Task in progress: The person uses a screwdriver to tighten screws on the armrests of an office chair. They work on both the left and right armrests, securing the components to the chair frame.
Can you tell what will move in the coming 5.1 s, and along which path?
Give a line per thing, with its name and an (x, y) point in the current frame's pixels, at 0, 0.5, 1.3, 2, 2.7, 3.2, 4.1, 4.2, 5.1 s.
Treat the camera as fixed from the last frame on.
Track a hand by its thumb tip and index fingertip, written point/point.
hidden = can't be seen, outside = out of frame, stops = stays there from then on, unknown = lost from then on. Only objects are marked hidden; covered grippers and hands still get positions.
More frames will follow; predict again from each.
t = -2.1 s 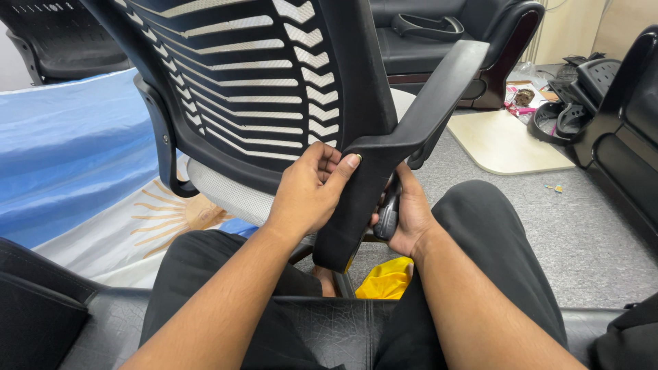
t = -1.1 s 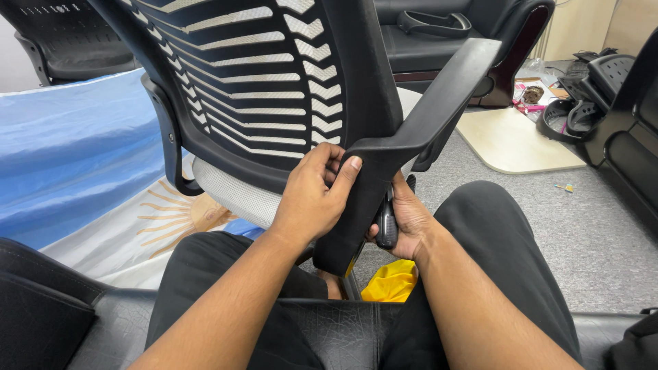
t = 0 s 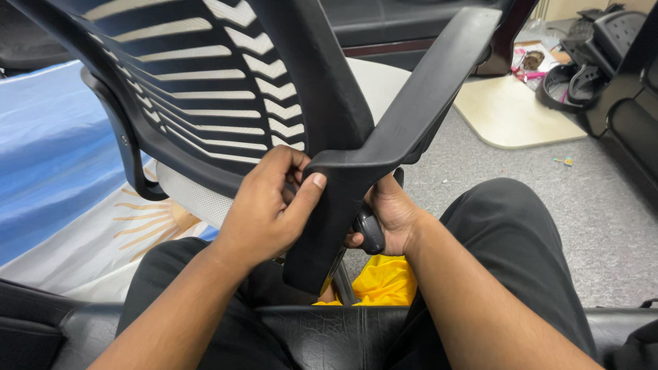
black-handled screwdriver: (367, 221) (367, 216) (372, 212) (377, 209) (379, 215) (364, 216) (260, 232) (252, 234) (128, 248)
black office chair with grey mesh seat: (300, 128) (311, 126) (312, 124) (308, 121) (286, 139) (279, 142) (271, 148) stops
left hand: (319, 181)/(307, 174) (318, 176)/(309, 171) (321, 175)/(306, 176) (323, 177)/(308, 174) (318, 184)/(306, 185) (317, 235)/(301, 207) (240, 283)/(239, 239) (228, 284)/(231, 239) (15, 258)/(48, 267)
right hand: (378, 151)/(318, 181) (364, 154)/(326, 181) (360, 153)/(329, 180) (366, 147)/(333, 183) (348, 201)/(352, 200) (336, 196)/(336, 200) (221, 209)/(253, 193) (217, 208)/(257, 187) (216, 182)/(269, 153)

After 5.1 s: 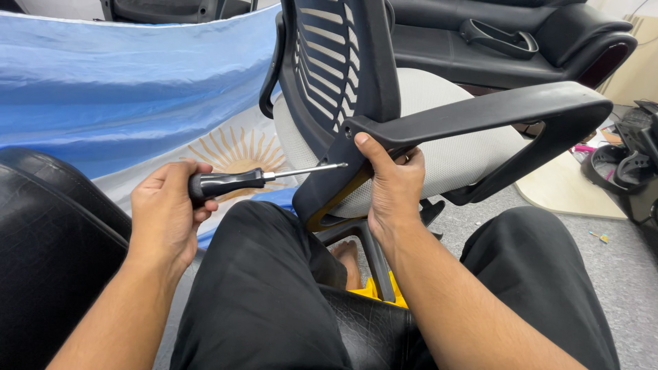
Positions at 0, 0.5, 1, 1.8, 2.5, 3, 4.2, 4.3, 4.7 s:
black-handled screwdriver: (262, 178) (265, 155) (272, 155) (278, 144) (276, 139) (279, 146) (278, 138) (277, 133) (280, 139)
black office chair with grey mesh seat: (398, 126) (410, 127) stops
left hand: (191, 158)/(206, 173) (203, 147)/(211, 155) (215, 141)/(221, 149) (216, 124)/(228, 153) (226, 148)/(234, 126) (235, 149)/(220, 145) (247, 154)/(234, 133) (249, 151)/(238, 123) (204, 115)/(232, 120)
right hand: (359, 141)/(386, 134) (376, 145)/(397, 135) (375, 144)/(398, 136) (373, 146)/(401, 135) (376, 144)/(399, 135) stops

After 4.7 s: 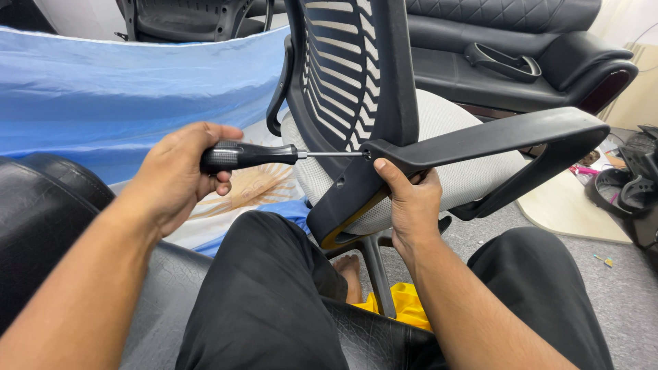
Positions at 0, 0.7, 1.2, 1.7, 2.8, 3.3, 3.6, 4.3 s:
black-handled screwdriver: (286, 154) (286, 158) (295, 157) (287, 157) (279, 156) (293, 160) (296, 161) (306, 160)
left hand: (216, 131)/(242, 136) (255, 138)/(254, 169) (272, 162)/(271, 147) (244, 139)/(249, 154) (242, 145)/(245, 157) (236, 143)/(259, 175) (248, 143)/(253, 168) (270, 161)/(277, 148)
right hand: (380, 161)/(398, 155) (379, 163)/(395, 156) (381, 161)/(399, 155) (372, 159)/(395, 150) (369, 158)/(398, 151) (401, 149)/(405, 150) (408, 149)/(406, 149) (407, 147)/(407, 149)

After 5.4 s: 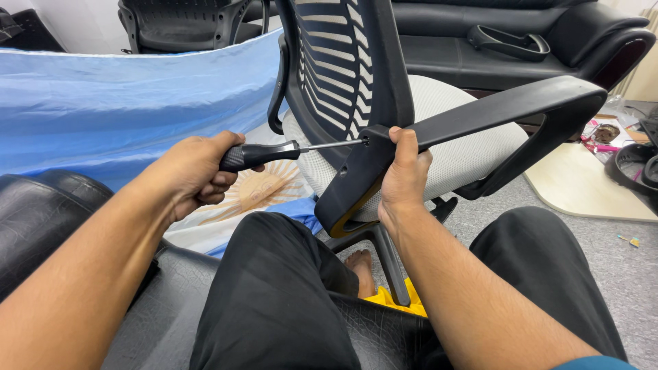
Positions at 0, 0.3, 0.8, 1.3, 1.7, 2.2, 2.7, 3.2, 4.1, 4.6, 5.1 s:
black-handled screwdriver: (291, 150) (290, 148) (292, 155) (281, 157) (283, 161) (291, 155) (297, 163) (289, 158) (303, 169) stops
left hand: (236, 135)/(254, 166) (242, 133)/(250, 155) (261, 162)/(265, 147) (246, 151)/(251, 168) (267, 149)/(262, 189) (272, 154)/(255, 156) (268, 170)/(260, 170) (260, 170)/(267, 169) (279, 170)/(275, 191) (269, 165)/(273, 183) (284, 167)/(277, 183)
right hand: (395, 132)/(401, 135) (393, 131)/(401, 138) (396, 133)/(395, 134) (387, 133)/(386, 137) (381, 136)/(398, 148) (386, 137)/(390, 140) (394, 134)/(390, 136) (379, 166)/(431, 196) (400, 175)/(409, 157) (399, 168)/(412, 153) (399, 167)/(414, 153)

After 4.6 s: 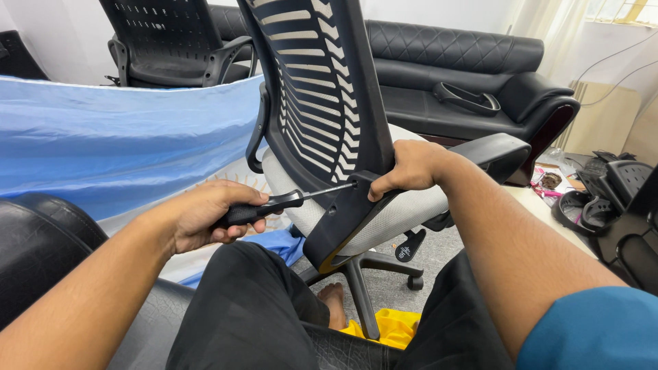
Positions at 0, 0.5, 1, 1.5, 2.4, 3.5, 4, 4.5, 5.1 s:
left hand: (261, 194)/(264, 211) (274, 196)/(266, 211) (270, 200)/(274, 188) (252, 182)/(260, 199) (264, 197)/(261, 205) (262, 196)/(276, 202) (266, 188)/(265, 220) (270, 200)/(268, 228) (276, 212)/(265, 208)

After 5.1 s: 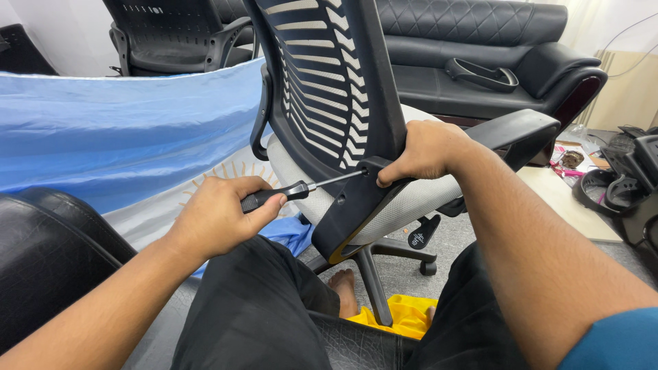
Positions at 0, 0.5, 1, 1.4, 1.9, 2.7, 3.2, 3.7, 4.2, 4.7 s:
left hand: (281, 203)/(270, 197) (281, 204)/(272, 185) (265, 189)/(272, 195) (271, 181)/(271, 202) (280, 186)/(273, 215) (283, 203)/(272, 191) (268, 209)/(269, 208) (268, 191)/(273, 209) (279, 183)/(273, 217) (280, 198)/(273, 198)

